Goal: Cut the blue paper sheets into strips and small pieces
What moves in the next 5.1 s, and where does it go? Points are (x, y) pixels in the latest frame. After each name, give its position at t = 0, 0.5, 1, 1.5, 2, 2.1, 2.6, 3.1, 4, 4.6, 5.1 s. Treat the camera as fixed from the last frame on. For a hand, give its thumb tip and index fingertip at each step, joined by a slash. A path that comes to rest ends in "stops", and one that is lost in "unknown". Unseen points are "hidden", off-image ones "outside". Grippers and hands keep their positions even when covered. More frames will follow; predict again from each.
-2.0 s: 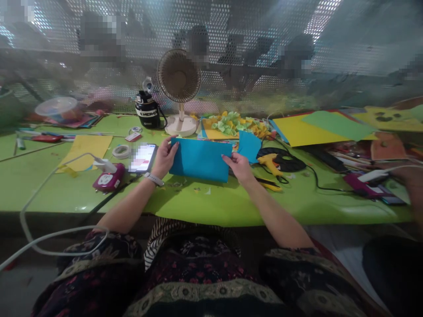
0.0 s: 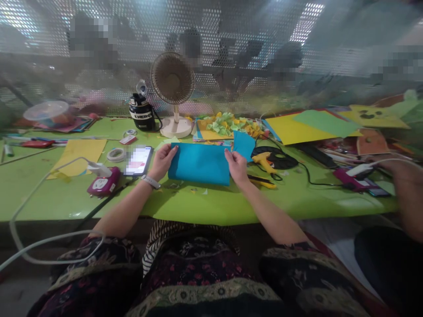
large blue paper sheet: (200, 163) (196, 162) (197, 162) (199, 162) (200, 162) (199, 161) (199, 161) (201, 163) (199, 168) (194, 176) (196, 175)
left hand: (179, 147)/(177, 151) (176, 145)/(173, 149) (177, 146)/(174, 150) (178, 146)/(175, 151) (179, 146)/(176, 151) (178, 146)/(175, 150) (178, 146)/(177, 150) (180, 147)/(177, 152) (179, 153)/(168, 158) (172, 168)/(167, 169) (173, 167)/(169, 167)
right hand: (226, 150)/(232, 162) (224, 151)/(230, 153) (223, 151)/(228, 158) (223, 151)/(231, 155) (225, 150)/(229, 148) (225, 150)/(229, 149) (225, 150)/(227, 153) (226, 149)/(229, 155) (218, 155)/(223, 159) (212, 167)/(214, 169) (213, 165)/(215, 167)

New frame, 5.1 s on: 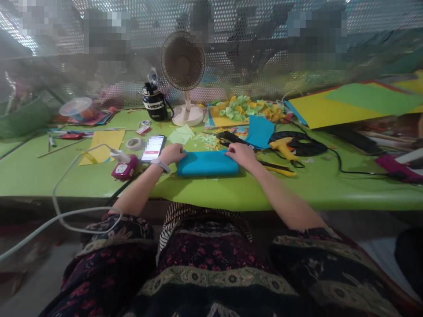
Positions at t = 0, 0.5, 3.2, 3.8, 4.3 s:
right hand: (225, 153)/(228, 154) (226, 153)/(228, 149) (210, 186)/(207, 184) (219, 186)/(225, 188) (216, 171)/(224, 174)

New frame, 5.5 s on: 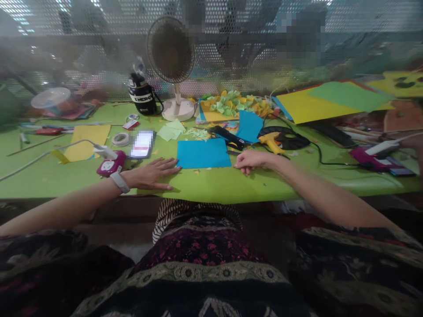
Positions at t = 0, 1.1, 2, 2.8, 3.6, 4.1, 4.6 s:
large blue paper sheet: (204, 154) (202, 154) (195, 150) (192, 153) stops
yellow and black utility knife: (263, 155) (263, 155) (263, 155) (250, 160) stops
left hand: (171, 189)/(181, 169) (191, 170)/(176, 172) (181, 155)/(179, 155) (210, 165)/(208, 149) (210, 165)/(207, 152) (210, 165)/(207, 152) unknown
right hand: (231, 169)/(240, 168) (213, 167)/(223, 166) (211, 158)/(218, 159) (249, 163)/(246, 160) stops

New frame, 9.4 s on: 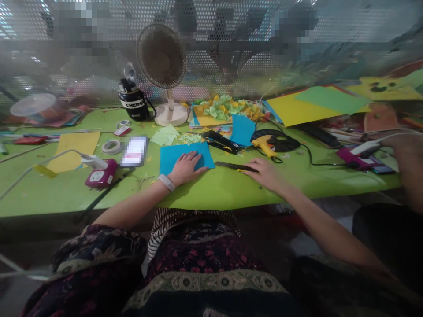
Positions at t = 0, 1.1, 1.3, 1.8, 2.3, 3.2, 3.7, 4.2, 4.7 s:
yellow and black utility knife: (241, 167) (232, 166) (229, 165) (228, 166) (228, 167) (228, 167) (233, 165) (233, 166) (236, 168)
left hand: (207, 168)/(200, 155) (207, 168)/(201, 155) (207, 168)/(202, 155) (207, 168)/(203, 155) (207, 168)/(203, 156) (207, 168)/(203, 155) (211, 167)/(205, 155) (196, 167)/(198, 156) (197, 168)/(199, 155)
right hand: (243, 171)/(238, 167) (235, 168)/(230, 165) (233, 168)/(227, 165) (231, 168)/(226, 165) (232, 170)/(227, 167) (231, 170)/(227, 168) (236, 168)/(232, 164) stops

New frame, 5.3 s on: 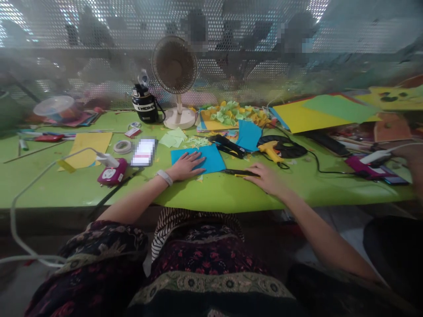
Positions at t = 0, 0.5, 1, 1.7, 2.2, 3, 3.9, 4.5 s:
yellow and black utility knife: (243, 173) (239, 172) (231, 173) (234, 170) (234, 174) (223, 174) (209, 178) (247, 171)
right hand: (243, 175)/(239, 172) (239, 175)/(235, 171) (233, 175)/(229, 171) (234, 173)/(231, 170) (234, 176)/(230, 173) (223, 178)/(219, 174) (211, 181)/(206, 178) (249, 176)/(246, 171)

